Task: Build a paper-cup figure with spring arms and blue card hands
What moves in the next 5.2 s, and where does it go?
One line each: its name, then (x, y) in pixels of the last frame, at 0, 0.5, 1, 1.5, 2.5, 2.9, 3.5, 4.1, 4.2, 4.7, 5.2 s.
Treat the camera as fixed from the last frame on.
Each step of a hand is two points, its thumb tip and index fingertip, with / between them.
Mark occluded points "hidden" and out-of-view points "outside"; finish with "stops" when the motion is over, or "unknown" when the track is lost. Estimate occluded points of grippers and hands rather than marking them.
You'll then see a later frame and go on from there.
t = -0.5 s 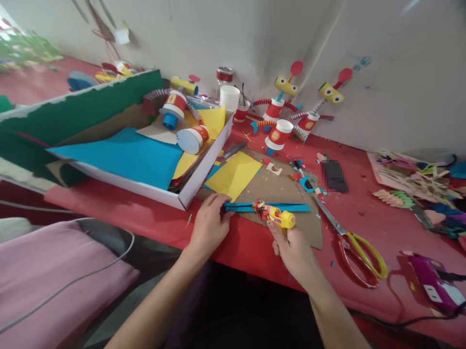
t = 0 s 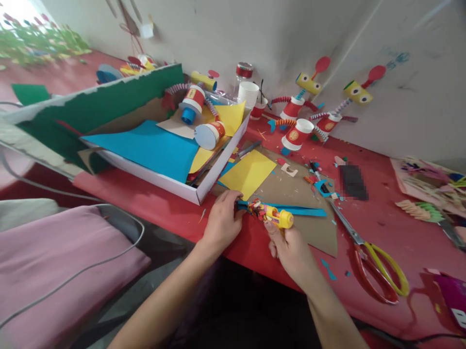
yellow hot glue gun: (277, 217) (307, 219) (358, 226) (430, 241) (402, 244) stops
long blue card strip: (280, 208) (281, 208) (281, 206) (285, 205) (284, 205) (282, 189) (301, 190) (297, 184) (296, 186) (301, 187) (285, 174)
left hand: (239, 209)/(244, 198) (240, 208)/(244, 198) (240, 206)/(244, 198) (243, 204)/(249, 193) (282, 206)/(285, 202) (291, 194)/(289, 199) (274, 161)/(272, 165) (315, 180)/(300, 182) (305, 171)/(292, 173) (299, 162)/(293, 163) (300, 169)/(290, 172)
right hand: (266, 220)/(272, 242) (297, 220)/(299, 243) (347, 225)/(348, 249) (407, 235)/(404, 253) (307, 209)/(305, 209) (305, 202)/(297, 205) (322, 206)/(320, 214) (305, 202)/(302, 209) (304, 203)/(301, 211) (309, 202)/(307, 210) (307, 201)/(303, 211)

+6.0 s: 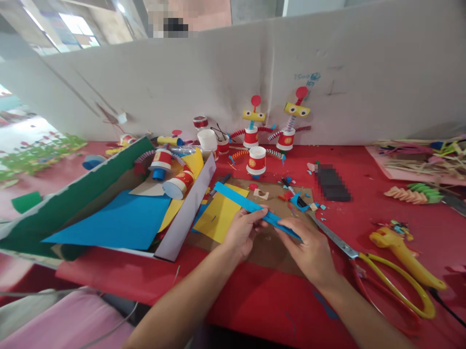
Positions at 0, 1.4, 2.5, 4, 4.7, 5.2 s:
long blue card strip: (257, 210) (247, 212) (248, 208) (285, 224) (284, 229) (273, 216)
large scissors with yellow and red handles: (359, 256) (359, 256) (359, 256) (359, 256) (358, 257) (384, 342)
left hand: (270, 209)/(268, 209) (232, 187)/(234, 192) (223, 181)/(224, 186) (301, 251)/(296, 234) (288, 239)/(288, 236) (279, 225)/(276, 224)
right hand: (280, 229)/(277, 223) (272, 235)/(272, 242) (279, 229)/(279, 239) (306, 262)/(301, 250) (389, 293)/(364, 254) outside/(380, 341)

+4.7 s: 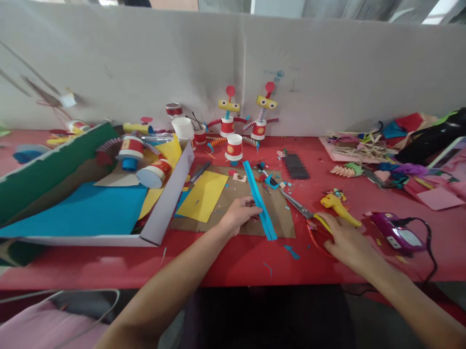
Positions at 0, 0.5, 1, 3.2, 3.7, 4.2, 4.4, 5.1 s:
long blue card strip: (260, 202) (250, 193) (249, 192) (242, 186) (239, 185) (239, 184) (239, 184) (230, 178)
large scissors with yellow and red handles: (313, 218) (326, 263) (314, 265) hidden hidden hidden (290, 233) (281, 221)
left hand: (263, 210)/(263, 207) (255, 199)/(253, 199) (254, 197)/(251, 197) (248, 192)/(247, 193) (246, 190)/(245, 191) (246, 190)/(245, 191) (246, 190)/(245, 190) (237, 185)/(236, 184)
right hand: (331, 236)/(317, 215) (347, 281)/(325, 264) (333, 289)/(314, 271) unknown

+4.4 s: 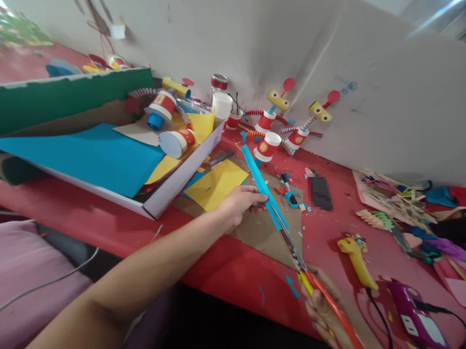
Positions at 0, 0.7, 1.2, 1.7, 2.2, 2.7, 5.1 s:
long blue card strip: (264, 189) (257, 178) (249, 170) (248, 169) (254, 171) (254, 172) (257, 179)
large scissors with yellow and red handles: (302, 267) (295, 248) (280, 228) (276, 226) (280, 226) (279, 226) hidden
left hand: (268, 197)/(269, 198) (261, 189)/(262, 188) (253, 179)/(254, 177) (253, 177)/(254, 175) (258, 181)/(260, 178) (258, 182)/(260, 180) (254, 182)/(253, 184)
right hand: (298, 287)/(297, 270) (299, 258)/(288, 244) (285, 233)/(274, 228) (273, 234)/(272, 226) (278, 233)/(273, 225) (277, 232)/(272, 224) unknown

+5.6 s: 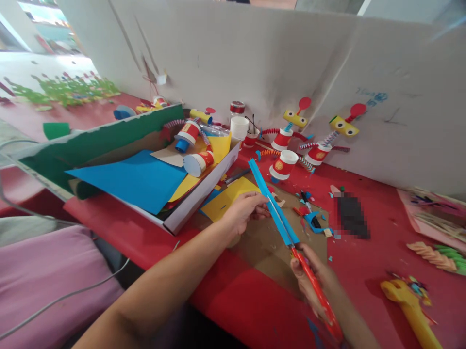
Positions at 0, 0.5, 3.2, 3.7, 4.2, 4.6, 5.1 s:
long blue card strip: (273, 204) (272, 202) (280, 216) (279, 215) (285, 222) (289, 228) (244, 163)
large scissors with yellow and red handles: (294, 250) (296, 251) hidden (301, 253) (303, 255) (304, 256) (323, 250)
left hand: (270, 200)/(268, 203) (266, 200)/(266, 203) (274, 205)/(271, 209) (274, 205)/(271, 208) (262, 194)/(264, 187) (247, 202)/(261, 209) (261, 182)/(259, 188)
right hand: (283, 261)/(287, 253) (293, 251)/(290, 248) unknown

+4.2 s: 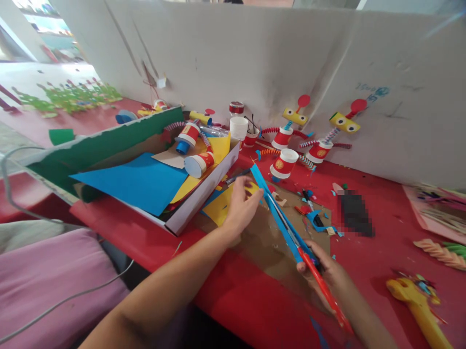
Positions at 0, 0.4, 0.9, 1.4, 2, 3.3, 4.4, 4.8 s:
long blue card strip: (285, 222) (290, 227) (243, 163) (242, 176) (245, 177) (245, 177) (252, 180) (257, 183)
large scissors with yellow and red handles: (305, 254) (306, 255) (325, 249) (308, 259) (304, 258) (306, 259) (304, 254) (303, 254)
left hand: (262, 194)/(264, 186) (247, 203)/(262, 209) (260, 182)/(259, 188) (251, 180)/(248, 182) (255, 182)/(252, 185) (256, 182)/(252, 186) (260, 188)/(259, 189) (262, 193)/(264, 193)

